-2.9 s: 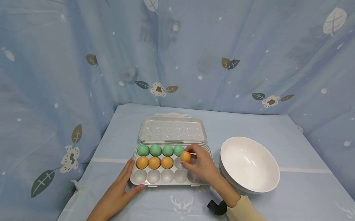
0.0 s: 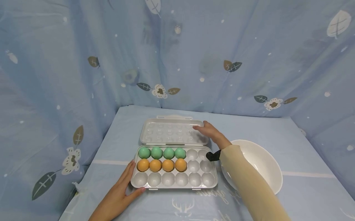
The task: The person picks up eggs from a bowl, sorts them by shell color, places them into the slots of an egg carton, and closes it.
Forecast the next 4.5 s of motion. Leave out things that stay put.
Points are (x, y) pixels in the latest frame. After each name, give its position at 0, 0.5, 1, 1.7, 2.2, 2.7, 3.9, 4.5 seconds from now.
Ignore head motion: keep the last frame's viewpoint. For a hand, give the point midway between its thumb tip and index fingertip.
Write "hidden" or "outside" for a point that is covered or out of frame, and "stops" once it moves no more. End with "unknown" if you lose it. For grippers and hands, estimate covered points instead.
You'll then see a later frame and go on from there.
white plastic egg carton lid: (175, 131) (175, 128) (176, 125) (177, 131) (177, 144) (176, 155) (176, 165) (175, 165)
left hand: (138, 174) (139, 173) (139, 174) (139, 173) (139, 173) (138, 172) (154, 175) (169, 178)
right hand: (198, 124) (202, 117) (205, 111) (214, 122) (210, 145) (206, 166) (189, 178) (185, 178)

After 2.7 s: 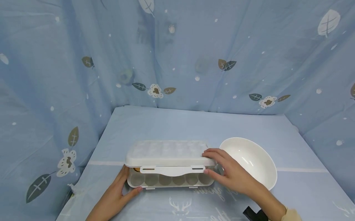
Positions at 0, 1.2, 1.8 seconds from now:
white plastic egg carton lid: (171, 154) (171, 164) (171, 164)
left hand: (135, 172) (151, 174) (165, 177)
right hand: (201, 164) (185, 176) (182, 176)

